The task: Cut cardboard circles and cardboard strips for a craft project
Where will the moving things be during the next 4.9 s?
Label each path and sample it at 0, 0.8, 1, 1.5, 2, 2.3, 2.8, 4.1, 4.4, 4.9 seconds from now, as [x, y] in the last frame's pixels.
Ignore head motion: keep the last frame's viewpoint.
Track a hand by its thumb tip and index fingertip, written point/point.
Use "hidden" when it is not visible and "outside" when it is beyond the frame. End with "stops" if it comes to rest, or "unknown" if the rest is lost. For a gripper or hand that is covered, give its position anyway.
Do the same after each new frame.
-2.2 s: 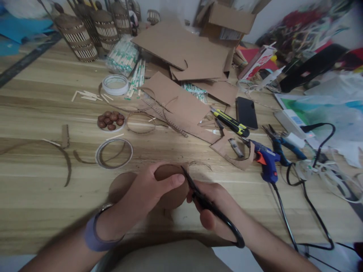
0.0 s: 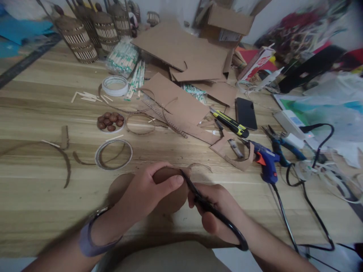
right hand: [210, 223]/[193, 211] [204, 217]/[196, 213] [203, 215]/[197, 213] [209, 224]/[193, 212] [205, 222]/[194, 213] [208, 224]/[193, 212] [205, 223]/[193, 213] [198, 220]/[193, 206] [209, 224]/[193, 209] [213, 229]/[192, 209]

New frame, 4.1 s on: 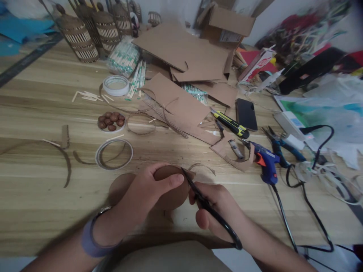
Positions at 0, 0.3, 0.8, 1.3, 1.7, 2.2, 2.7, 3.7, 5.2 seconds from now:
black scissors: [208, 206] [208, 205] [209, 207] [209, 208] [209, 207] [209, 207] [210, 207] [210, 207] [212, 197]
left hand: [184, 176]/[182, 175] [183, 179]/[182, 178] [185, 181]/[182, 179] [184, 181]/[181, 182] [186, 182]/[182, 179] [185, 183]/[184, 182] [187, 183]/[183, 184] [188, 186]/[186, 184] [179, 173]/[175, 166]
right hand: [199, 220]/[194, 207] [211, 225]/[194, 210] [214, 229]/[193, 209] [208, 225]/[193, 210] [212, 228]/[194, 211] [207, 219]/[194, 212] [207, 217]/[197, 216] [208, 216]/[199, 218] [201, 213]/[196, 204]

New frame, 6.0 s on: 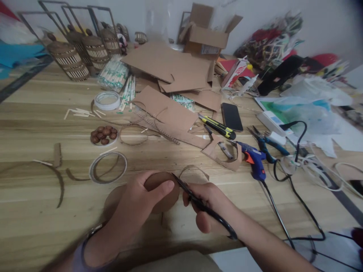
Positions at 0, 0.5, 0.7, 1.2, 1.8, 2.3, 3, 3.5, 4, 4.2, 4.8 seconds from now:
left hand: [172, 180]/[169, 176] [175, 181]/[173, 178] [176, 180]/[172, 178] [176, 183]/[173, 182] [175, 184]/[174, 182] [175, 185]/[173, 183] [175, 187]/[176, 183] [175, 188]/[177, 183] [175, 189]/[176, 186] [175, 191]/[175, 188] [176, 194]/[179, 193]
right hand: [197, 226]/[186, 209] [200, 219]/[187, 211] [197, 224]/[186, 211] [197, 214]/[190, 215] [197, 213]/[191, 217] [195, 214]/[192, 217] [199, 221]/[191, 218] [196, 217]/[192, 218] [194, 220]/[191, 219] stops

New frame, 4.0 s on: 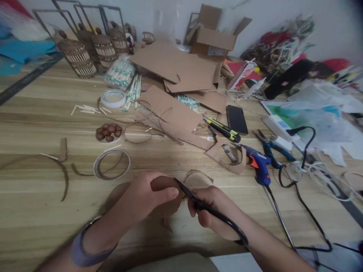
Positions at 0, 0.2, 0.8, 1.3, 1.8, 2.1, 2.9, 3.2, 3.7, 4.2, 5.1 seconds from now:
black scissors: [205, 207] [205, 207] [205, 207] [205, 206] [212, 195] [216, 195] [212, 190] [211, 193] [206, 198] [208, 202] [205, 203]
brown cardboard circle: [165, 196] [165, 196] [165, 198] [164, 198] [177, 185] [184, 196] [167, 192] [121, 175] [126, 197] [129, 197] [131, 200]
brown cardboard circle: [121, 197] [121, 197] [121, 197] [121, 197] [121, 197] [121, 197] [121, 197] [121, 197] [121, 197] [121, 197] [130, 206]
left hand: [178, 189]/[179, 186] [178, 191]/[178, 188] [179, 195]/[182, 193] [179, 189]/[178, 188] [180, 180]/[171, 173] [184, 200]/[176, 191] [161, 159]/[181, 179] [124, 166]/[136, 157] [124, 196]/[117, 181] [135, 207]/[131, 192] [133, 207]/[135, 191]
right hand: [197, 222]/[193, 220] [198, 222]/[195, 220] [198, 224]/[194, 220] [200, 219]/[195, 218] [189, 189]/[192, 192] [190, 188]/[196, 189] [195, 176]/[194, 185] [192, 181]/[191, 189] [186, 184]/[188, 191] [186, 190]/[187, 198] [183, 195]/[186, 203]

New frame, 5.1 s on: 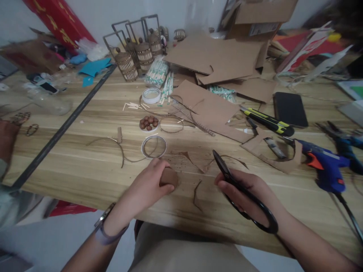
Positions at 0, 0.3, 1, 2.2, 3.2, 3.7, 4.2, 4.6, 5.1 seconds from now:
black scissors: [241, 192] [236, 194] [250, 189] [266, 198] [249, 184] [249, 184] [249, 186] [259, 187] [241, 195]
brown cardboard circle: [167, 178] [191, 180] [216, 187] [212, 192] [209, 172] [210, 172] [207, 176] [211, 177] [203, 169]
brown cardboard circle: [167, 181] [194, 182] [211, 183] [214, 196] [176, 151] stops
left hand: [169, 184]/[170, 172] [192, 180]/[192, 168] [207, 195]/[212, 160] [197, 195]/[217, 189] unknown
right hand: [216, 180]/[218, 190] [211, 188]/[210, 185] [227, 180]/[227, 186] [231, 190]/[236, 191] [224, 173]/[228, 174] [223, 173]/[228, 175] [221, 180]/[228, 182] [229, 178]/[233, 180] [213, 191]/[223, 185]

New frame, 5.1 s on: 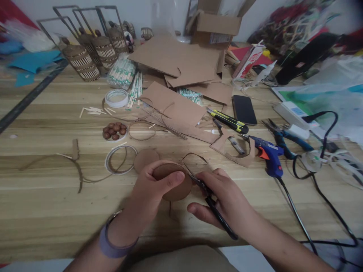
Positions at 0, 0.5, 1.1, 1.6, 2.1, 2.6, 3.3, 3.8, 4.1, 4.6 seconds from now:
black scissors: [210, 201] [211, 203] [213, 205] [213, 206] [213, 207] [215, 210] [213, 208] [214, 209] [215, 210] [216, 213]
brown cardboard circle: [172, 181] [176, 185] [176, 186] [177, 186] [177, 188] [177, 190] [177, 188] [177, 189] stops
left hand: [186, 174]/[182, 171] [188, 177]/[183, 174] [187, 180]/[182, 175] [189, 182]/[184, 177] [189, 183]/[186, 179] [191, 188]/[187, 185] [192, 186]/[186, 183] [194, 188]/[187, 185] [194, 189]/[188, 189] [195, 194]/[189, 193]
right hand: [183, 204]/[194, 192] [185, 216]/[200, 203] [193, 236]/[200, 203] [195, 238]/[203, 205] [196, 240]/[204, 207] [196, 244]/[208, 211] [196, 246]/[203, 204] [196, 246]/[204, 205] [197, 247]/[209, 210] [199, 251]/[211, 213]

